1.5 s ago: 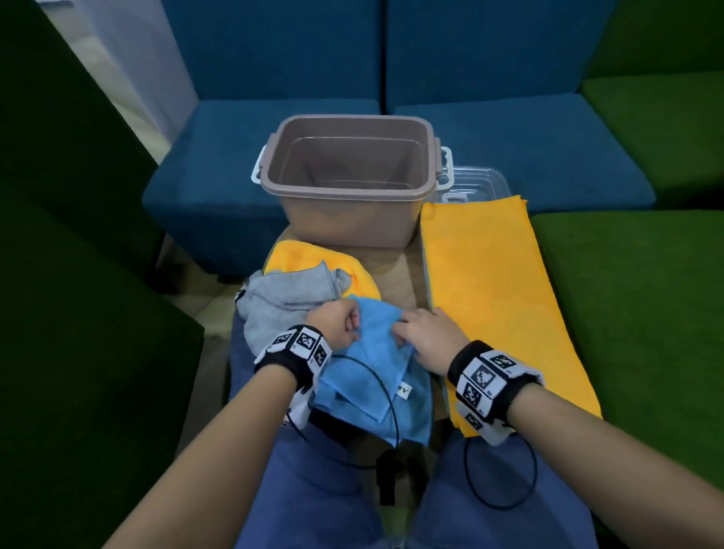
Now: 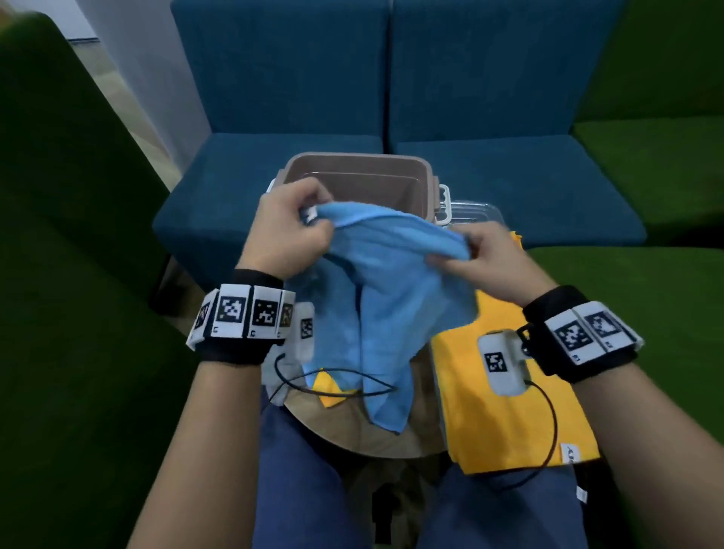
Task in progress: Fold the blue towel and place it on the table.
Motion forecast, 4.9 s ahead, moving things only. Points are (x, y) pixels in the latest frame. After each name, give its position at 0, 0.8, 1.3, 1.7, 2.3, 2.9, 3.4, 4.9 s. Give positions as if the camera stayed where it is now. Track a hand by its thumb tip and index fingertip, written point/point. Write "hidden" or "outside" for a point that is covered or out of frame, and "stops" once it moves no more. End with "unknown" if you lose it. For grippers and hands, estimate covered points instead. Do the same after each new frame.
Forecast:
blue towel: (379, 294) (391, 268) (407, 311) (414, 341) (395, 295) (396, 244) (398, 243) (505, 147)
left hand: (318, 225)/(329, 223) (283, 201)/(271, 185) (379, 248)/(371, 224) (389, 275)/(387, 268) (347, 265)/(347, 218) (344, 197)/(330, 179) (321, 183)/(302, 184) (416, 145)/(406, 48)
right hand: (430, 259)/(439, 263) (504, 200)/(514, 178) (417, 253)/(414, 251) (382, 269)/(393, 270) (415, 218)/(421, 216) (470, 136)/(470, 132) (479, 142)/(483, 140) (627, 94)/(619, 79)

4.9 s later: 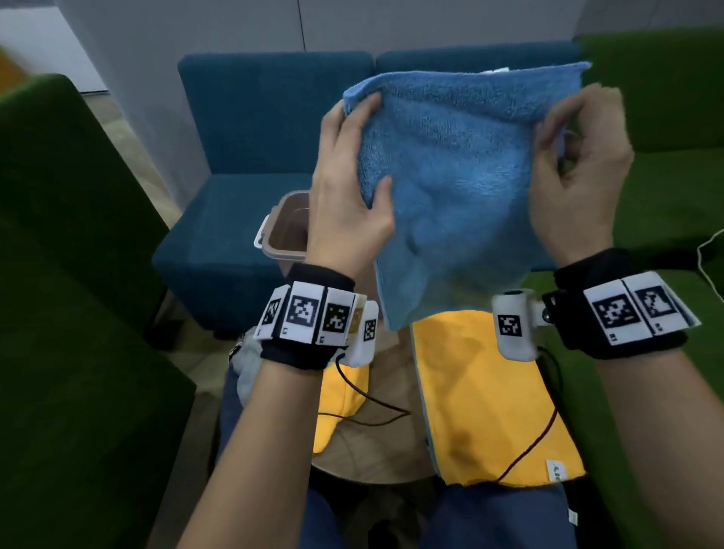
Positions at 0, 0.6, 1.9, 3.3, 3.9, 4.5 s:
blue towel: (455, 187) (497, 360) (474, 372) (472, 367) (472, 367) (469, 357)
left hand: (385, 185)/(372, 110) (433, 303)/(431, 259) (428, 305)/(414, 272) (466, 372)/(437, 303) (441, 483)/(446, 367) (459, 460)/(463, 440)
right hand: (554, 143)/(541, 133) (539, 274)/(534, 257) (484, 302)/(490, 275) (491, 339)/(487, 312) (495, 361)/(495, 321) (509, 413)/(537, 404)

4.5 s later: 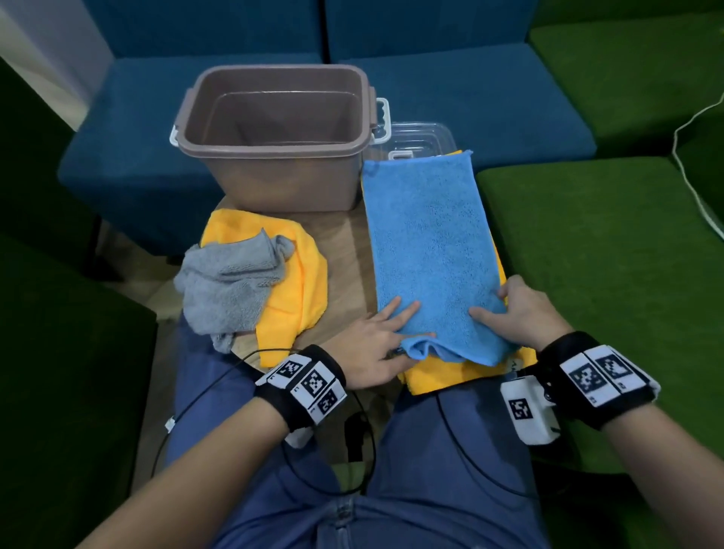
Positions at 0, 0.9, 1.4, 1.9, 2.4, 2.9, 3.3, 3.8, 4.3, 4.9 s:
blue towel: (432, 258) (426, 244) (442, 245) (447, 266) (446, 270) (433, 241) stops
left hand: (418, 359)/(424, 340) (410, 304)/(377, 327) (423, 326)/(431, 317) (415, 364)/(419, 368) (429, 359)/(414, 362) (417, 347)/(416, 250) (419, 320)/(403, 229) (417, 324)/(398, 232) (421, 348)/(408, 251) (396, 368)/(418, 279)
right hand: (470, 311)/(499, 300) (455, 303)/(449, 269) (508, 269)/(524, 251) (509, 326)/(530, 323) (495, 324)/(504, 309) (469, 342)/(492, 268) (432, 313)/(443, 243) (414, 278)/(415, 221) (400, 257)/(400, 191) (400, 258)/(399, 191)

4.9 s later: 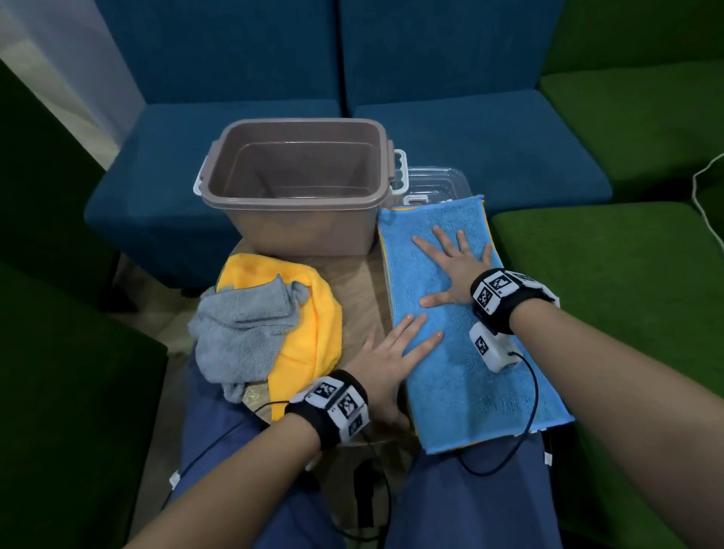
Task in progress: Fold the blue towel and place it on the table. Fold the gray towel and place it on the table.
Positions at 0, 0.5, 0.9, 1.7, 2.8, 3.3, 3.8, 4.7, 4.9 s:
gray towel: (243, 329) (266, 320) (294, 295) (292, 234) (317, 326) (320, 326) (315, 332) (317, 296) (326, 288)
left hand: (413, 426)/(436, 331) (277, 308)/(260, 292) (316, 235)/(305, 261) (138, 99)/(165, 149) (261, 279)/(230, 265) (325, 297)/(314, 282) (329, 329)/(322, 286) (402, 331)/(350, 270) (357, 304)/(339, 286)
right hand: (417, 306)/(415, 239) (369, 295)/(372, 274) (309, 275)/(309, 229) (426, 180)/(437, 180) (387, 329)/(378, 331) (346, 297)/(346, 293) (345, 315)/(326, 298) (329, 236)/(337, 234) (346, 232)/(354, 231)

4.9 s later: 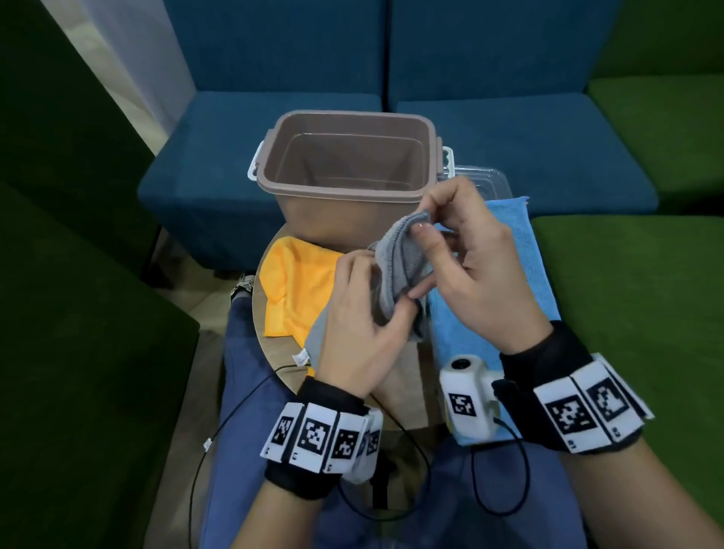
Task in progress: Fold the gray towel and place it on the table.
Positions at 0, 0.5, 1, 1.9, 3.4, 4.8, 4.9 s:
gray towel: (394, 272) (407, 283) (376, 212) (410, 184) (492, 318) (488, 311) (491, 309)
left hand: (409, 292)/(393, 273) (347, 302)/(355, 298) (281, 154)/(269, 132) (275, 127)/(312, 110) (452, 257)/(439, 207) (474, 364)/(436, 299) (462, 357)/(438, 298)
right hand: (413, 221)/(422, 220) (459, 224)/(463, 220) (488, 155)/(509, 133) (539, 102)/(553, 100) (519, 250)/(536, 205) (512, 339)/(520, 307) (522, 343)/(524, 318)

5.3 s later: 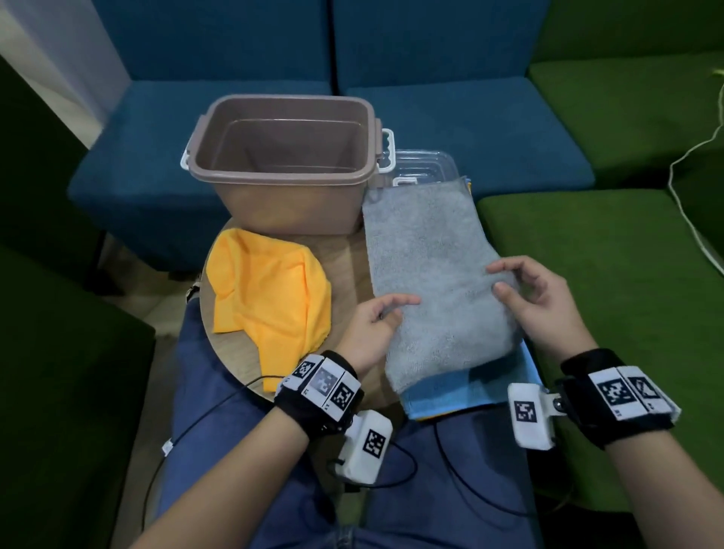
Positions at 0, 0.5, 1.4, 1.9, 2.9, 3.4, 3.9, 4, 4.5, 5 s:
gray towel: (439, 283) (437, 298) stops
left hand: (405, 310)/(421, 301) (426, 375)/(412, 318) (422, 307)/(397, 254) (416, 248)/(395, 213) (434, 320)/(405, 241) (436, 331)/(412, 252) (434, 401)/(442, 293) (438, 401)/(440, 292) (419, 429)/(450, 322) (319, 325)/(303, 294)
right hand: (494, 287)/(489, 274) (494, 346)/(509, 293) (484, 313)/(490, 274) (439, 231)/(452, 198) (426, 220)/(428, 194) (447, 313)/(449, 273) (464, 357)/(457, 315) (484, 347)/(481, 307) (479, 344)/(480, 305) (364, 307)/(361, 310)

